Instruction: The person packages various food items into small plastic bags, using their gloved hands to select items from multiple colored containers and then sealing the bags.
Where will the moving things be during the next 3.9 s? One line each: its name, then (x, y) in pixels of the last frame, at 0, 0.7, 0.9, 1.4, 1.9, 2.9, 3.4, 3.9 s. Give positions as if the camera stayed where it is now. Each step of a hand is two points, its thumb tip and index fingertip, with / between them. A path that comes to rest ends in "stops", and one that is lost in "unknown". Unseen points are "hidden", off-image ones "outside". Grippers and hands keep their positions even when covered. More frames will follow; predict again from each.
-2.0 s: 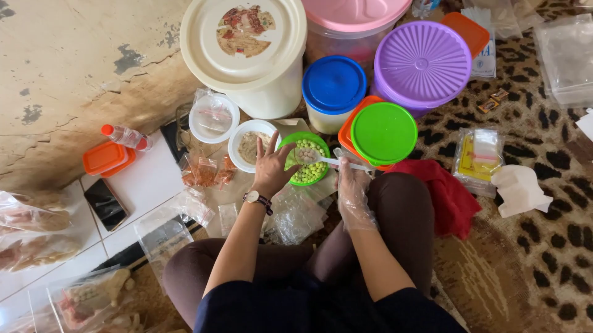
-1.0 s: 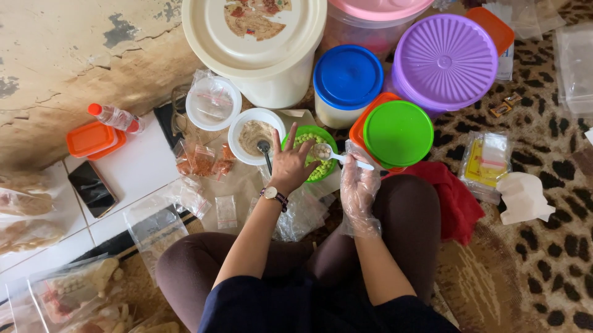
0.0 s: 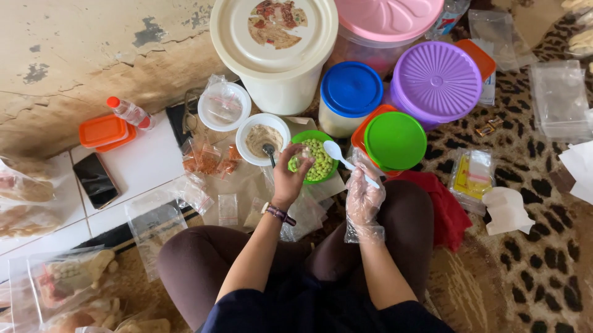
white plastic spoon: (348, 165) (326, 167) (332, 166) (336, 167) (340, 167) (322, 171) (317, 175) (317, 175)
small zip bag of round snacks: (304, 155) (276, 186) (278, 187) (291, 170) (306, 159) (276, 197) (269, 209) (286, 214)
left hand: (315, 159)/(302, 145) (289, 191)/(273, 175) (289, 190)/(274, 175) (299, 175)/(286, 158) (313, 167)/(303, 148) (291, 201)/(271, 186) (286, 209)/(264, 196) (303, 216)/(286, 198)
right hand: (357, 170)/(355, 162) (324, 157)/(328, 158) (339, 157)/(345, 159) (349, 159)/(342, 165) (351, 167)/(348, 165) (326, 169)/(326, 162) (299, 210)/(312, 189) (287, 220)/(287, 214)

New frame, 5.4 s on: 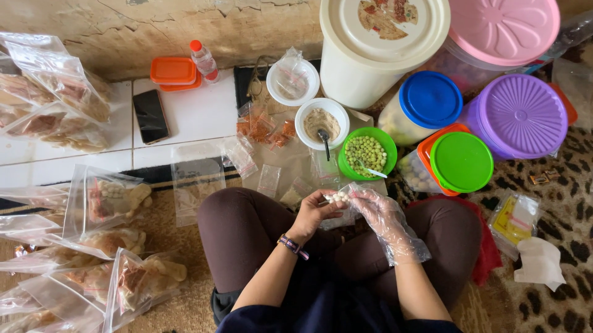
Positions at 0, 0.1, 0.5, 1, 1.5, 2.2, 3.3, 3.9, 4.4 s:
white plastic spoon: (373, 172) (373, 172) (373, 172) (373, 172) (372, 174) (374, 168) (385, 166) stops
small zip bag of round snacks: (338, 197) (338, 196) (337, 199) (341, 197) (338, 199) (330, 192) (327, 196) (323, 195) (331, 195)
round green lid: (461, 162) (461, 162) (461, 162) (461, 162) (461, 162) (461, 162) (460, 164) (369, 150) (364, 149)
left hand: (343, 204)/(338, 195) (343, 204)/(338, 195) (345, 206)/(340, 197) (346, 203)/(342, 197) (340, 200)/(338, 195) (331, 191)/(331, 191) (329, 190)/(328, 191) (325, 192)/(325, 194) (331, 190)/(329, 193)
right hand: (371, 201)/(358, 193) (354, 201)/(353, 196) (355, 209)/(354, 200) (347, 205)/(351, 192) (360, 192)/(369, 184) (374, 172)/(384, 159) (440, 189)/(449, 184) (364, 168)/(367, 169) (363, 185)/(368, 176)

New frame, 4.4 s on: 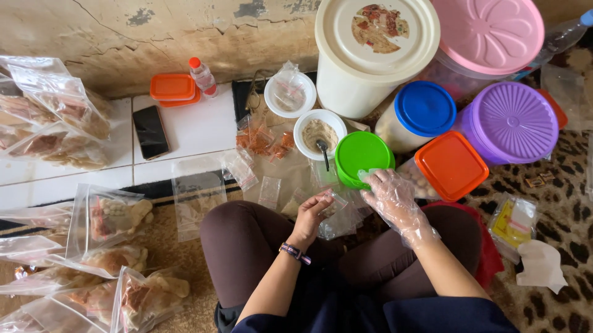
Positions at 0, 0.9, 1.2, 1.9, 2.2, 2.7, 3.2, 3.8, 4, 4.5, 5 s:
small zip bag of round snacks: (332, 203) (351, 175) (349, 171) (327, 201) (331, 201) (339, 199) (338, 199) (340, 204) (342, 203) (339, 202) (336, 211)
round green lid: (363, 156) (372, 147) stops
left hand: (331, 198)/(330, 200) (353, 167)/(349, 173) (349, 165)/(345, 170) (326, 202)/(326, 198) (333, 208)/(330, 197) (339, 211)/(333, 201) (344, 215)/(337, 204) (343, 219)/(337, 205) (346, 218)/(339, 204) (338, 207)/(336, 201) (336, 205)/(336, 202)
right hand: (363, 192)/(368, 182) (372, 186)/(392, 154) (371, 183)/(386, 154) (364, 206)/(374, 191) (341, 203)/(347, 189) (342, 209)/(345, 192) (348, 208)/(351, 193) (343, 213)/(344, 191) (342, 214)/(343, 193) (338, 211)/(340, 193) (346, 206)/(348, 203)

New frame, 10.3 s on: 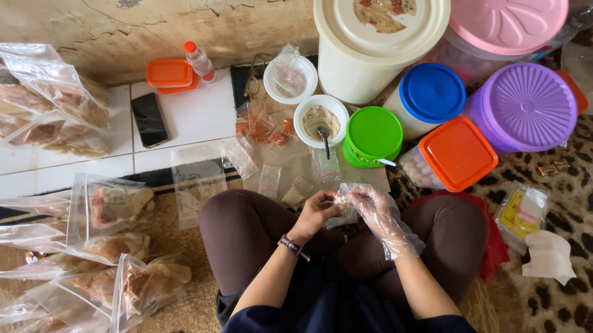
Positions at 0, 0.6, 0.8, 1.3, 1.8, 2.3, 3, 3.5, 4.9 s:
small zip bag of round snacks: (341, 197) (342, 190) (342, 192) (336, 193) (334, 194) (337, 200) (338, 208) (336, 210) hidden
left hand: (346, 206)/(340, 198) (342, 201)/(336, 193) (343, 203)/(337, 193) (343, 201)/(337, 195) (339, 196)/(335, 195) (336, 195)/(334, 193) (339, 202)/(337, 202) (337, 200)/(337, 200) (309, 185)/(311, 167)
right hand: (350, 194)/(352, 193) (342, 205)/(343, 193) (337, 204)/(341, 195) (338, 207)/(340, 198) (342, 203)/(344, 197) (348, 198)/(349, 197) (344, 202)/(345, 201) (343, 203)/(345, 201) (345, 194)/(354, 191)

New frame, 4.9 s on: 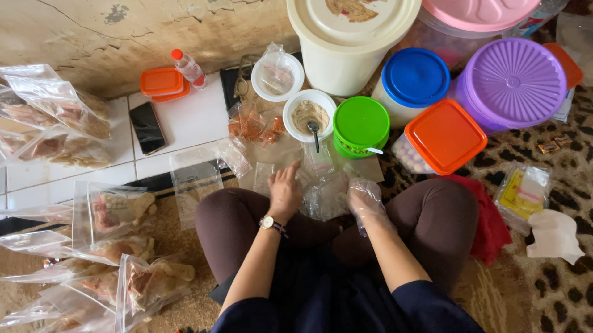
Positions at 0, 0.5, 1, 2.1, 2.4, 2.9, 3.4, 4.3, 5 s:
empty clear plastic bags: (326, 197) (326, 197) (326, 197) (327, 189) (322, 184) (327, 183) (330, 182) (314, 189) (314, 193)
left hand: (300, 180)/(300, 162) (332, 213)/(329, 179) (325, 191)/(327, 183) (315, 186)/(315, 183) (341, 191)/(317, 169) (338, 201)/(323, 169) (335, 195)/(323, 180) (323, 186)/(325, 193) (327, 191)/(328, 193)
right hand: (337, 186)/(346, 182) (337, 181)/(343, 172) (342, 176)/(348, 165) (341, 167)/(344, 167) (336, 171)/(337, 166) (338, 174)/(345, 165) (341, 167)/(345, 166) (317, 196)/(318, 190) (322, 195)/(325, 188)

